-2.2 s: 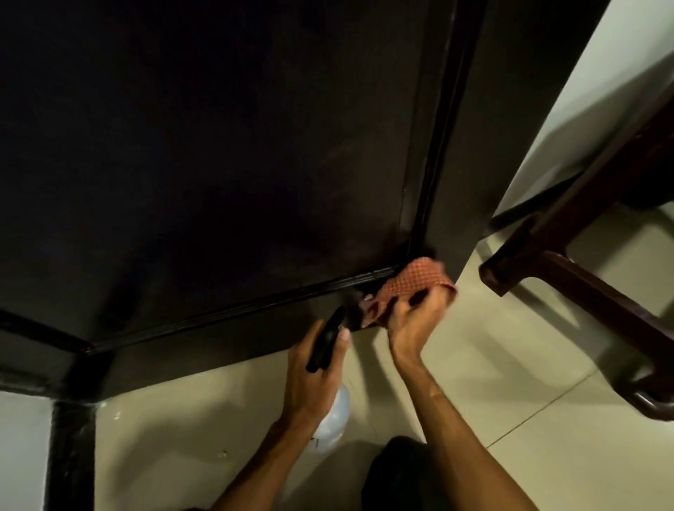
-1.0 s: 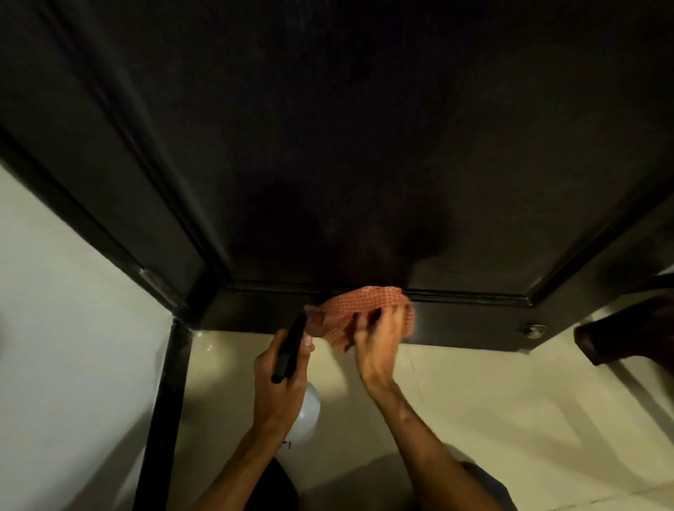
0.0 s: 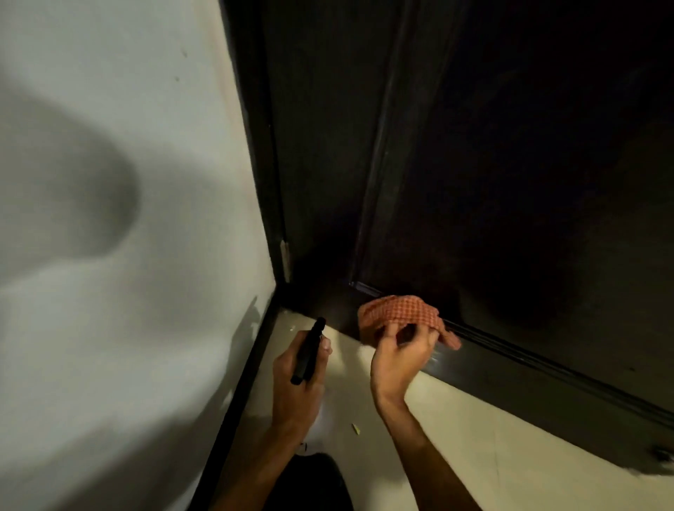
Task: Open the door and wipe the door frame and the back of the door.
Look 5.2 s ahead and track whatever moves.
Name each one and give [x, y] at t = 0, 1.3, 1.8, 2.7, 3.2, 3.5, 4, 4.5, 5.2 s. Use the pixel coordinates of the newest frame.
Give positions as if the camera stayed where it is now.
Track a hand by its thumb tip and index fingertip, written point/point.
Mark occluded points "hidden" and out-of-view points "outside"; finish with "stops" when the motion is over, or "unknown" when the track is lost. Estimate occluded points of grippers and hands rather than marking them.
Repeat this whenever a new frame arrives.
orange checked cloth: [402, 314] [328, 322] [348, 297] [396, 164] outside outside outside outside outside
translucent spray bottle with black trigger: [306, 396] [279, 392] [308, 377] [311, 323] [480, 366] [494, 330] [346, 215] [259, 142] outside
left hand: [331, 338]/[328, 339] [288, 338]/[291, 338] [319, 317]/[321, 312] [320, 216]/[336, 225] [519, 220]/[537, 248] [552, 176]/[557, 204] outside/[389, 69] outside outside
right hand: [388, 320]/[401, 312] [320, 341]/[319, 339] [376, 318]/[358, 303] [433, 213]/[405, 174] outside outside [470, 39]/outside outside outside

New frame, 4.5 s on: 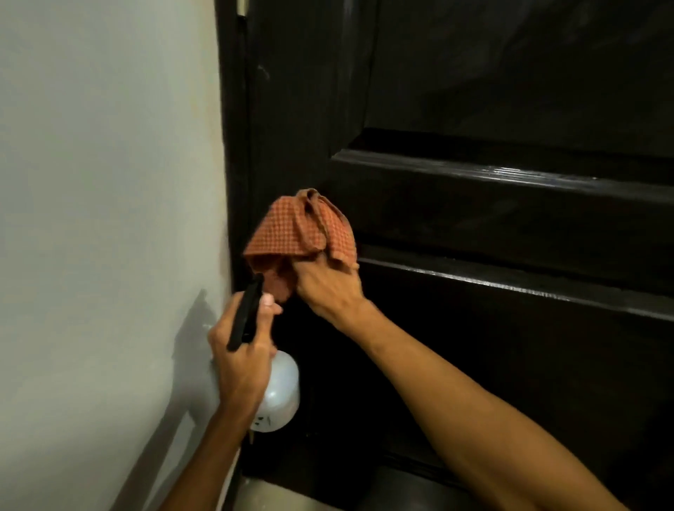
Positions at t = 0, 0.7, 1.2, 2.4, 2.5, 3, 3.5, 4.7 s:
orange checked cloth: [301, 236] [540, 304] outside [647, 494] outside outside outside [495, 454]
translucent spray bottle with black trigger: [266, 367] [486, 403] [596, 420] outside outside outside outside [444, 462]
left hand: [263, 294]/[273, 302] [499, 322]/[509, 336] [609, 337]/[625, 360] [518, 434]/[523, 459] [520, 471]/[525, 498] outside outside [462, 418]/[463, 421]
right hand: [304, 271]/[296, 251] [492, 332]/[491, 296] [670, 350]/outside [670, 494]/[645, 467] outside/[643, 506] outside outside [514, 452]/[503, 440]

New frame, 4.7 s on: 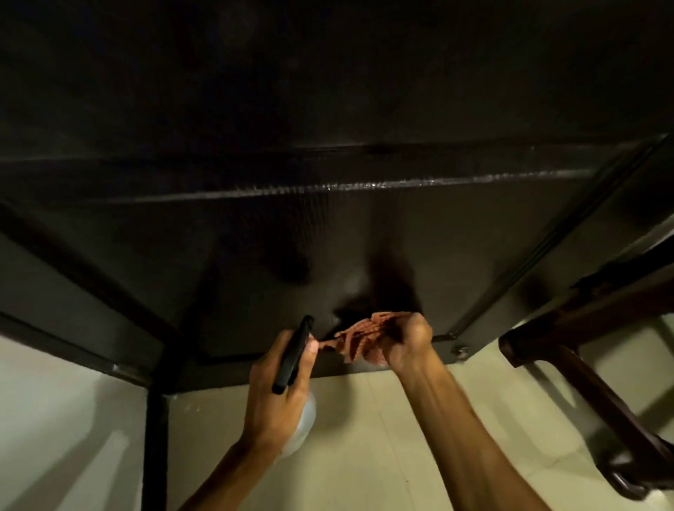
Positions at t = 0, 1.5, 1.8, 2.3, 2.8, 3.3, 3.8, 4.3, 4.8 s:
orange checked cloth: [366, 337] outside outside outside hidden hidden hidden hidden hidden
left hand: [314, 342]/[316, 343] outside unknown
right hand: [386, 325]/[372, 324] outside outside outside unknown

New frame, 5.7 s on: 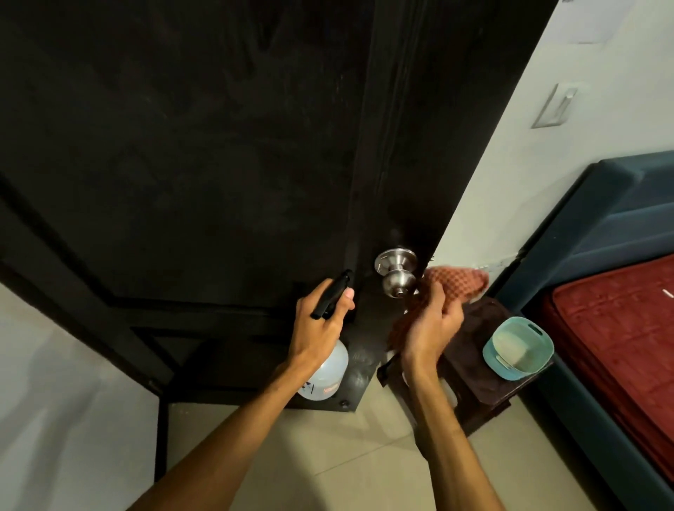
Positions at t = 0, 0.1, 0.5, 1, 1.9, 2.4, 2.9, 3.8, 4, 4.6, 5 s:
orange checked cloth: [448, 289] [428, 246] [376, 261] [384, 293] [391, 313] [410, 281] [430, 248] [428, 254] [392, 268] [379, 307] [391, 240]
translucent spray bottle with black trigger: [324, 348] [322, 348] [309, 337] [314, 344] [326, 356] [321, 350] [325, 342] [323, 341] [324, 339] [318, 345] [302, 345]
left hand: [348, 287]/[350, 298] [347, 286]/[347, 296] [334, 276]/[338, 280] [344, 285]/[341, 281] [356, 286]/[355, 293] [345, 289]/[350, 302] [351, 277]/[355, 292] [348, 278]/[350, 292] [347, 277]/[351, 289] [337, 281]/[342, 296] [317, 280]/[322, 294]
right hand: [439, 284]/[430, 276] [398, 266]/[390, 255] [368, 277]/[379, 272] [412, 277]/[394, 269] [406, 310]/[401, 292] unknown

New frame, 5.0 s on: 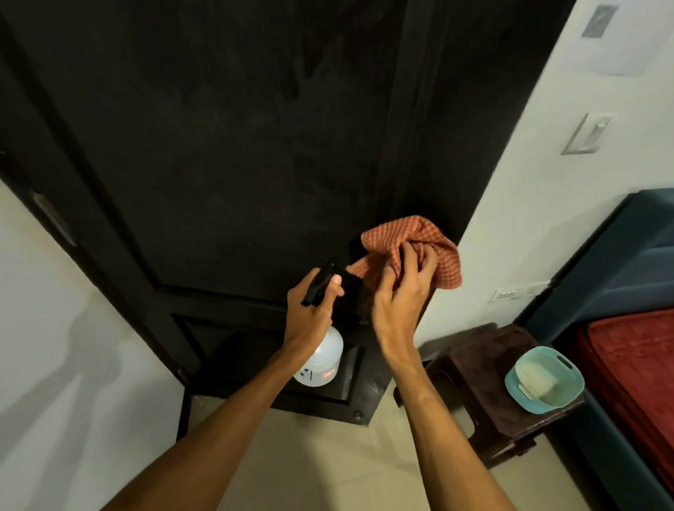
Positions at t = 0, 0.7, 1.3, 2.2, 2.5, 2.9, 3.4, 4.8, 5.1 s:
orange checked cloth: [406, 247] [317, 205] [187, 177] [317, 123] [404, 22] outside [88, 61] outside outside
translucent spray bottle with black trigger: [318, 335] [221, 301] [106, 275] [187, 249] [215, 202] [102, 174] outside outside [94, 5]
left hand: [337, 277]/[340, 291] [235, 244]/[243, 256] [106, 217]/[121, 226] [194, 183]/[205, 198] [215, 116]/[227, 136] [81, 72]/[102, 94] outside outside outside
right hand: [391, 264]/[399, 242] [313, 230]/[318, 230] [195, 219]/[177, 192] [287, 169]/[291, 138] [348, 72]/[364, 36] [216, 6]/outside [99, 115]/[70, 73] outside outside

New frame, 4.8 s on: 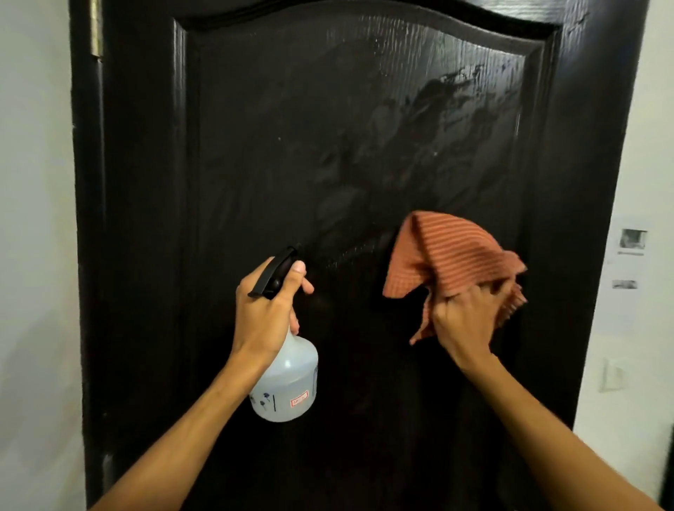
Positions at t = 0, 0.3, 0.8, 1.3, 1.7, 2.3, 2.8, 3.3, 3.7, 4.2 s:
orange checked cloth: [451, 263] [426, 280] [350, 174] [274, 144] [383, 202] [459, 158] [360, 138] [329, 326] [388, 389] [381, 401]
translucent spray bottle with black trigger: [282, 350] [309, 346] [240, 282] [194, 235] [290, 277] [390, 329] [294, 271] [262, 363] [314, 443] outside
left hand: [297, 265]/[304, 277] [332, 262]/[337, 278] [254, 196]/[260, 214] [205, 143]/[214, 156] [305, 188]/[309, 204] [403, 237]/[404, 254] [309, 183]/[312, 201] [283, 273]/[286, 285] [332, 362]/[332, 374] [287, 444]/[293, 455]
right hand: [441, 290]/[442, 290] [423, 290]/[423, 284] [316, 208]/[320, 185] [270, 158]/[274, 147] [385, 219]/[385, 207] [464, 173]/[460, 152] [345, 179]/[333, 152] [350, 334]/[331, 312] [390, 408]/[385, 381] [382, 422]/[382, 410]

